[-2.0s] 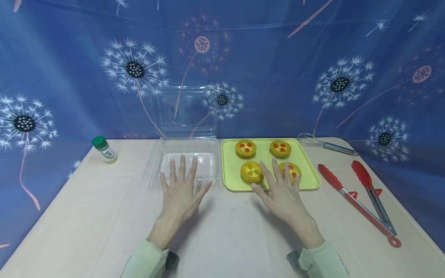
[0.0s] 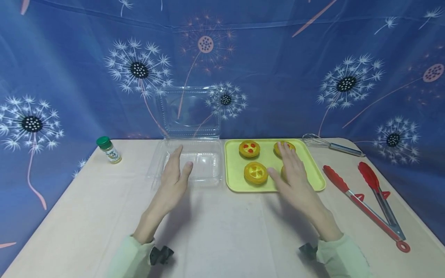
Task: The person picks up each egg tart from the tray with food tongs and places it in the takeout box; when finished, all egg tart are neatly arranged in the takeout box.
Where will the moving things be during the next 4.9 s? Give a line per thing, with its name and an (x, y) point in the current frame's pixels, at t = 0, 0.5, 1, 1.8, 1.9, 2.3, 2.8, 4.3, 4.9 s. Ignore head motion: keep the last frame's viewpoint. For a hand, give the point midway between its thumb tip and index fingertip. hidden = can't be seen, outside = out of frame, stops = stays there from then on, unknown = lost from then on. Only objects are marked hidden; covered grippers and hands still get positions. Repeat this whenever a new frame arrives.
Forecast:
left hand: (188, 154) (175, 148) (161, 146) (142, 146) (141, 146) (140, 150) (139, 155) (151, 171) (152, 171)
right hand: (279, 155) (289, 151) (302, 147) (326, 146) (329, 145) (338, 146) unknown

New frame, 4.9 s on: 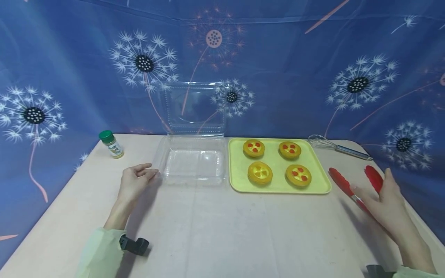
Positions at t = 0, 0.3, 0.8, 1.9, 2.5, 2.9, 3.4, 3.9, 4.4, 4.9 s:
red and steel food tongs: (362, 195) (362, 195) (362, 195) (376, 205) (382, 189) (365, 175) (336, 165) (325, 164) (319, 162) (316, 160)
right hand: (381, 178) (385, 193) (392, 205) (387, 219) (391, 198) (378, 182) (344, 176) (333, 175) (327, 173) (325, 171)

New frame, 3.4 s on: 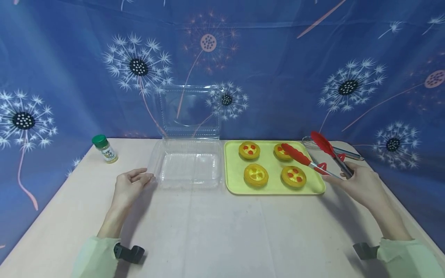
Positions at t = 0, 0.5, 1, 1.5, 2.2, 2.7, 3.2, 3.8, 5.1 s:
red and steel food tongs: (329, 165) (319, 164) (313, 163) (310, 161) (310, 159) (310, 154) (300, 153) (278, 155) (232, 160)
egg tart with red topping: (283, 152) (283, 152) (283, 152) (283, 152) (284, 149) (282, 143) (268, 141) (245, 144) (203, 154)
right hand: (338, 176) (326, 176) (321, 174) (319, 172) (322, 172) (321, 160) (309, 157) (288, 160) (240, 170)

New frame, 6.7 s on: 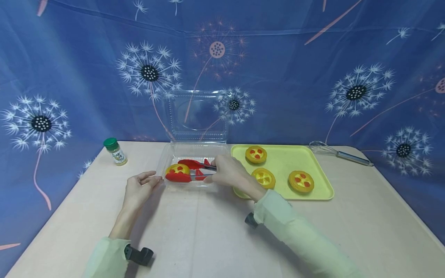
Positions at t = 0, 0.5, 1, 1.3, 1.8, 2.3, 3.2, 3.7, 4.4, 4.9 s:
red and steel food tongs: (202, 171) (203, 171) (205, 170) (208, 167) (227, 162) (274, 160) (335, 179) (339, 190) (336, 194) (335, 189)
right hand: (212, 181) (212, 181) (215, 180) (218, 177) (234, 170) (283, 164) (347, 185) (351, 197) (349, 201) (346, 195)

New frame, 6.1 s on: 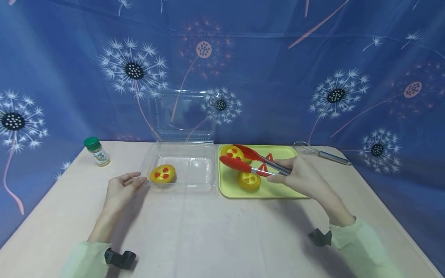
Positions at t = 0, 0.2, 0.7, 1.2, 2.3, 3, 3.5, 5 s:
red and steel food tongs: (265, 167) (252, 165) (224, 165) (211, 163) (205, 162) (209, 163) (216, 161) (279, 162)
egg tart with red topping: (232, 155) (219, 156) (196, 159) (187, 160) (182, 160) stops
right hand: (274, 171) (261, 170) (232, 169) (221, 174) (214, 169) (218, 168) (224, 163) (290, 166)

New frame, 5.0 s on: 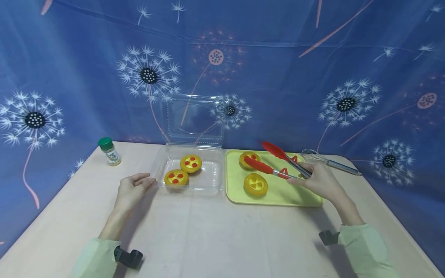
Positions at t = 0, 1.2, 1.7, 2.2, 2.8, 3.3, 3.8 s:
red and steel food tongs: (288, 168) (273, 166) (276, 167) (277, 162) (252, 165) (235, 165) (231, 166)
egg tart with red topping: (249, 160) (249, 160) (251, 159) (248, 150) (220, 154) (208, 161) (207, 166)
right hand: (299, 172) (281, 174) (284, 171) (285, 166) (260, 169) (244, 171) (242, 177)

